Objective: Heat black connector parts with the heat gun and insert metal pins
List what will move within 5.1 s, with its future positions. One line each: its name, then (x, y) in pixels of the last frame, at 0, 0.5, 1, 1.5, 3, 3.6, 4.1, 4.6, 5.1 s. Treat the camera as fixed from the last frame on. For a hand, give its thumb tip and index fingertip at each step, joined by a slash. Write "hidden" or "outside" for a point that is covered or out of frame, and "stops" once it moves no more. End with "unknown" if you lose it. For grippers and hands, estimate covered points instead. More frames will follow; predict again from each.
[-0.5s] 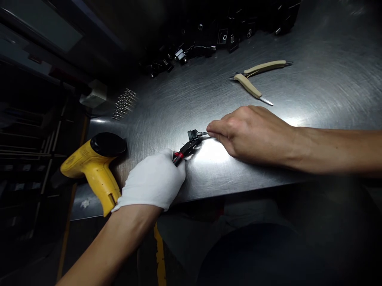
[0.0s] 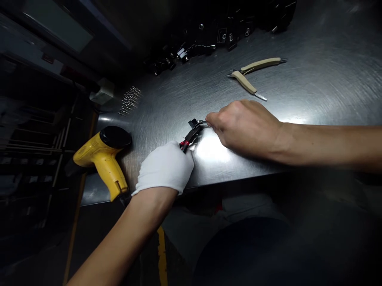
red and black pliers: (187, 142) (184, 146) (183, 148) (184, 149) (183, 148) (178, 156) (173, 158) (167, 161) (154, 162)
metal hex key: (205, 122) (213, 125) (207, 123) (206, 123) (187, 110) (170, 122) (120, 118) (84, 114) (30, 109)
black connector part: (194, 125) (194, 130) (196, 135) (198, 137) (196, 133) (188, 137) (179, 141) (170, 145) (151, 142)
left hand: (183, 151)/(178, 159) (183, 151)/(178, 159) (181, 152)/(173, 156) (181, 152)/(173, 154) (177, 149)/(174, 154) (171, 161)/(170, 161) unknown
right hand: (218, 123)/(218, 132) (216, 127)/(222, 134) (218, 129)/(219, 134) (218, 130)/(222, 130) (215, 125)/(212, 129) (195, 119)/(201, 120) (144, 113)/(149, 109) (111, 110)/(109, 102) (98, 96)/(97, 84)

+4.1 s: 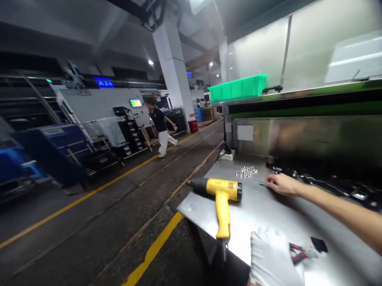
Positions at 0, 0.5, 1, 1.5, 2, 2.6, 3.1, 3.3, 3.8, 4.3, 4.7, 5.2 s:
red and black pliers: (298, 248) (295, 247) (284, 237) outside hidden hidden outside (312, 254) (294, 230) (305, 244) (302, 243) (308, 251)
metal hex key: (265, 185) (262, 176) (259, 167) outside outside outside outside stops
black connector part: (317, 240) (312, 237) (297, 222) outside hidden hidden hidden hidden hidden hidden hidden hidden
black connector part: hidden hidden hidden hidden hidden hidden hidden hidden (347, 204) (337, 234) (342, 237) (347, 245)
right hand: (265, 187)/(267, 186) (246, 171)/(246, 166) (267, 171)/(268, 166) outside outside outside (368, 199)/(368, 190) (366, 199)/(367, 191) (356, 211)/(355, 206) (345, 248)/(335, 225) (347, 254)/(335, 228) (352, 259)/(334, 236)

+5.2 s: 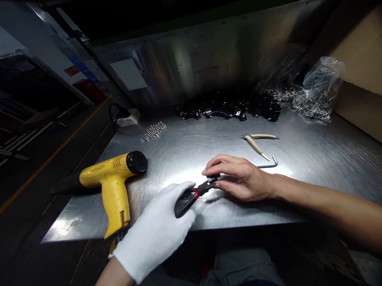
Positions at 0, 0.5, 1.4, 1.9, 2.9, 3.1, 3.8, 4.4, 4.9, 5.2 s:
red and black pliers: (193, 196) (192, 193) (198, 195) (188, 207) outside outside (121, 195) (124, 192) (123, 194) (120, 195)
yellow heat gun: (110, 175) (110, 175) (110, 175) (110, 175) (116, 181) (146, 171) (228, 143) stops
black connector part: (213, 177) (214, 173) (219, 174) (205, 180) outside outside (128, 171) (137, 167) (138, 170) (137, 171)
left hand: (195, 203)/(199, 200) (192, 195)/(194, 196) (212, 197)/(207, 213) (192, 207)/(187, 227) outside outside (136, 194)/(142, 201) (139, 193)/(143, 200) (137, 197)/(138, 209) (136, 197)/(134, 215)
right hand: (217, 185)/(203, 176) (216, 186)/(202, 169) (218, 188)/(206, 174) (220, 186)/(206, 162) (85, 218)/(100, 207) unknown

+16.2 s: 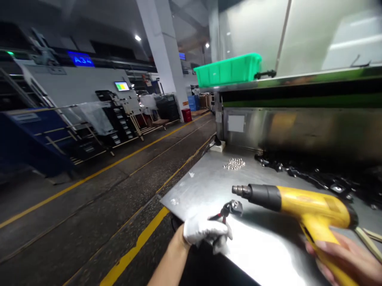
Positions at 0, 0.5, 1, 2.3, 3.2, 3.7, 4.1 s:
red and black pliers: (221, 215) outside hidden (253, 218) (259, 227) (265, 224) (268, 223)
metal hex key: hidden outside outside hidden (349, 238) (345, 244) (344, 244)
black connector part: (236, 207) (196, 264) hidden (270, 207) (277, 225) (281, 221) (284, 221)
left hand: (226, 234)/(231, 241) outside unknown

